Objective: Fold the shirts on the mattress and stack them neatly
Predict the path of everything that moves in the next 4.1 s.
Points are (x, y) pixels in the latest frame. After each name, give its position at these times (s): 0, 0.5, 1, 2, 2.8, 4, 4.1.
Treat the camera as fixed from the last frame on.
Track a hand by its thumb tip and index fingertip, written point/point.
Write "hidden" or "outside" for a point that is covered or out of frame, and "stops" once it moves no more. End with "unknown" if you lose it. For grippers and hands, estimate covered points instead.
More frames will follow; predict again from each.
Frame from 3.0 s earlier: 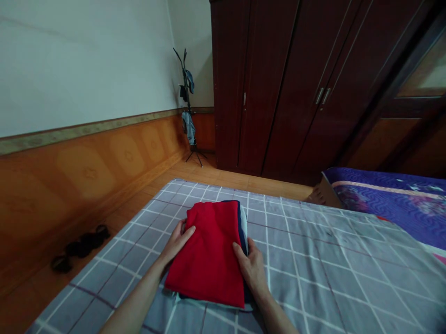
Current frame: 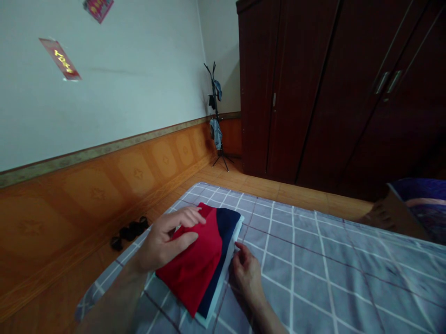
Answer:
red T-shirt with white neck trim: (195, 264) (176, 279) (144, 302) (197, 308) (195, 302) (203, 313) (199, 319)
navy blue shirt: (223, 239) (223, 239) (223, 239) (223, 239) (205, 238) (213, 232) (214, 232)

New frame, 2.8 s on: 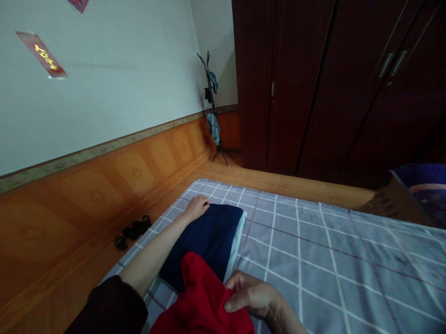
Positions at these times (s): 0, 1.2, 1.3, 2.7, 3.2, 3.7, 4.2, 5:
red T-shirt with white neck trim: (201, 302) (209, 316) (206, 321) hidden (326, 297) (324, 289) stops
navy blue shirt: (208, 237) (215, 230) (216, 230) hidden (298, 249) (299, 244) stops
pale blue shirt: (237, 241) (237, 241) (237, 241) (237, 241) (205, 256) (206, 256) stops
left hand: (212, 205)/(212, 201) (223, 264)/(229, 262) (224, 265)/(228, 264) (190, 216)/(192, 217) (204, 208)/(203, 202) unknown
right hand: (227, 316)/(220, 308) (237, 268)/(230, 248) (230, 274)/(225, 258) unknown

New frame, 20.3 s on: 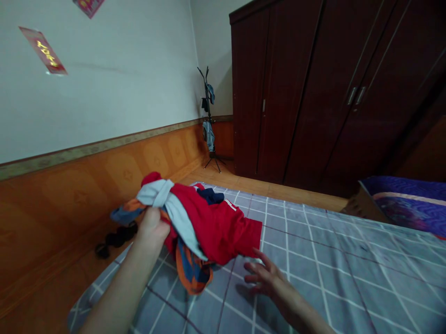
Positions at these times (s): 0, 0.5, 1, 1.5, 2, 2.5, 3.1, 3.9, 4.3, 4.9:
red T-shirt with white neck trim: hidden (186, 202) (185, 220) (184, 224) (183, 226) (187, 226) (218, 241) hidden hidden hidden
navy blue shirt: hidden hidden (215, 189) (215, 189) (215, 189) (215, 189) (215, 189) (215, 189) (166, 220) (158, 239)
pale blue shirt: hidden hidden (159, 255) (159, 255) (159, 255) (159, 255) (159, 255) (186, 232) (179, 237) (176, 216)
orange and blue striped shirt: hidden hidden (204, 263) (204, 263) (204, 263) (204, 263) (204, 263) (204, 263) (190, 245) (194, 234)
plain red shirt: hidden hidden (106, 301) (106, 301) (106, 301) (106, 301) (106, 301) (106, 301) (171, 295) (192, 276)
right hand: (253, 258)/(252, 249) (210, 212)/(215, 196) (255, 241)/(253, 231) (273, 259)/(268, 251) (274, 258)/(270, 251) (275, 258)/(270, 252) (272, 267)/(268, 243) unknown

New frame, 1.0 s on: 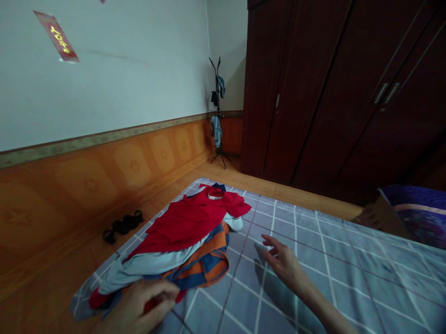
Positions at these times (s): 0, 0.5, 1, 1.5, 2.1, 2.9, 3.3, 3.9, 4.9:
red T-shirt with white neck trim: (188, 221) (187, 223) (185, 224) (190, 225) (222, 249) hidden hidden hidden (307, 328)
navy blue shirt: (217, 186) (217, 186) (217, 186) (217, 186) (217, 186) (217, 186) (168, 218) (158, 240) (158, 240)
pale blue shirt: (157, 263) (157, 263) (157, 263) (157, 263) (157, 263) (188, 232) (181, 236) (179, 213) (179, 213)
orange and blue striped shirt: (202, 264) (202, 264) (202, 264) (202, 264) (202, 264) (202, 264) (192, 245) (197, 236) (197, 236)
plain red shirt: (101, 299) (101, 299) (101, 299) (101, 299) (101, 299) (101, 299) (170, 297) (192, 283) (192, 283)
left hand: (181, 285)/(186, 286) (222, 216)/(219, 207) (206, 211)/(206, 211) (223, 222)/(221, 217) (254, 270)/(258, 272) (231, 232)/(236, 215) (198, 198)/(206, 192) (243, 242)/(250, 232) (266, 285)/(270, 260)
right hand: (262, 249)/(259, 236) (281, 271)/(275, 260) (282, 269)/(277, 260) (283, 270)/(277, 261) (280, 280)/(276, 252) unknown

